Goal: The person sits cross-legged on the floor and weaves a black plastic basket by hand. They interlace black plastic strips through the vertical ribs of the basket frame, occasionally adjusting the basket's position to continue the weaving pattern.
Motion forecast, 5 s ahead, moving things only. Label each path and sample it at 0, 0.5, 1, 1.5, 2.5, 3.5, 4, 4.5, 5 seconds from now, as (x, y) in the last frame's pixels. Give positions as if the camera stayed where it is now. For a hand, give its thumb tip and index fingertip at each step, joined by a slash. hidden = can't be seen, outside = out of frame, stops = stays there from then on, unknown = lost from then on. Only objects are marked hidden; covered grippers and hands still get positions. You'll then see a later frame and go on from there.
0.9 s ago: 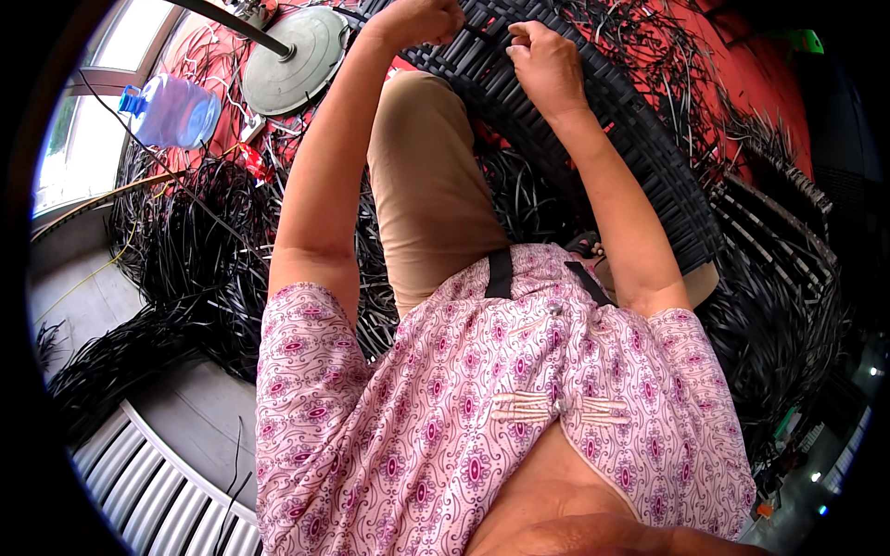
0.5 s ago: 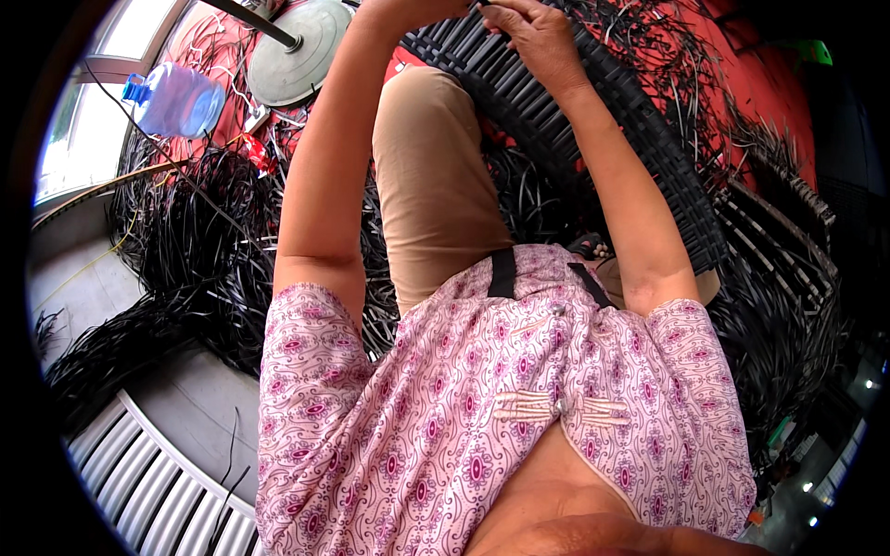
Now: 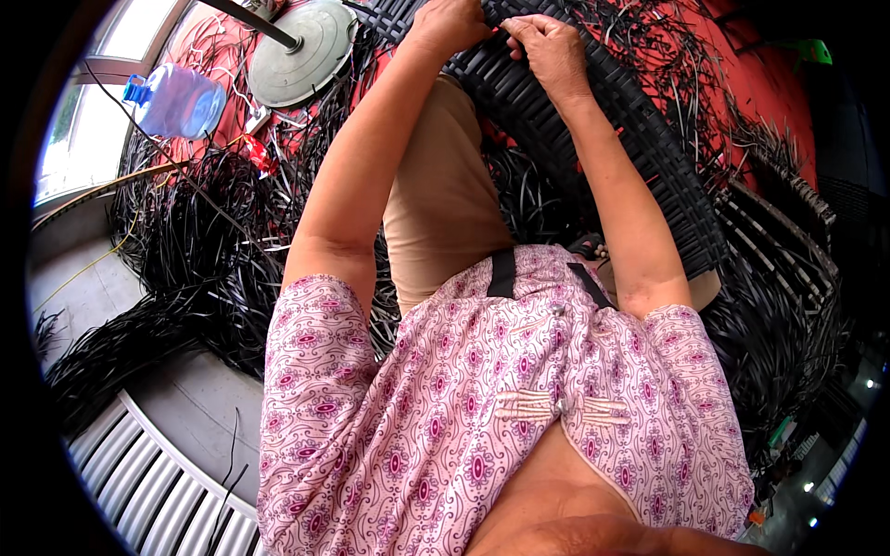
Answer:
black woven plastic basket: (619, 111) (621, 115) (622, 114) (611, 107) (614, 107) (618, 108) (610, 104) stops
black plastic weaving strip: (496, 28) (491, 30) (488, 31) (456, 4) (473, 16) (462, 22) outside outside outside
left hand: (482, 29)/(466, 28) (483, 29)/(475, 25) (480, 26)/(474, 31) outside (463, 23)/(449, 14) (460, 12)/(457, 18) outside outside (433, 14)/(421, 10)
right hand: (509, 21)/(504, 26) (503, 30)/(510, 36) (491, 30)/(502, 36) (474, 10)/outside (480, 8)/(480, 15) (467, 20)/(476, 21) outside outside outside

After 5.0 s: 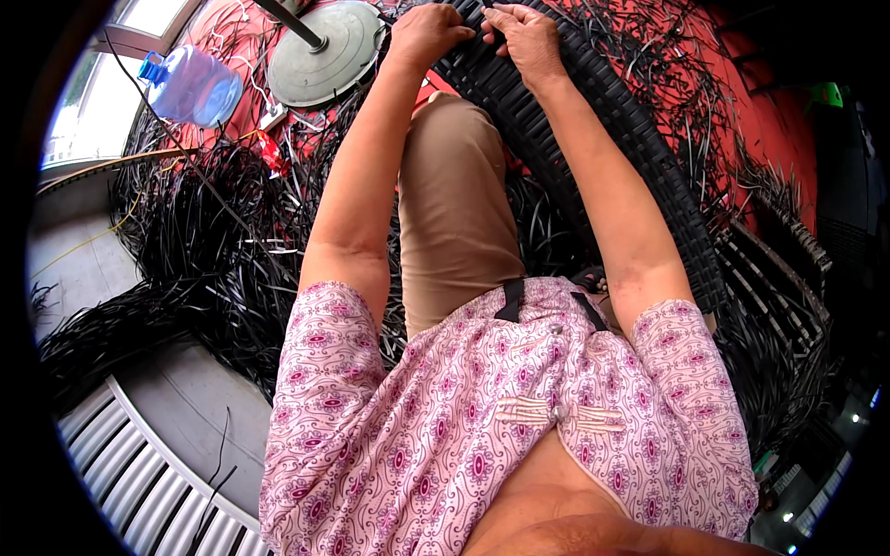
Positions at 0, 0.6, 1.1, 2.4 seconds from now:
black woven plastic basket: (617, 139) (614, 135) (612, 133) (598, 107)
black plastic weaving strip: (480, 17) (472, 19) (471, 21) outside
left hand: (466, 36)/(454, 29) (457, 21)/(461, 13) (464, 26)/(466, 14) outside
right hand: (486, 11)/(483, 13) (477, 23)/(479, 23) (477, 22)/(482, 22) (451, 1)/outside

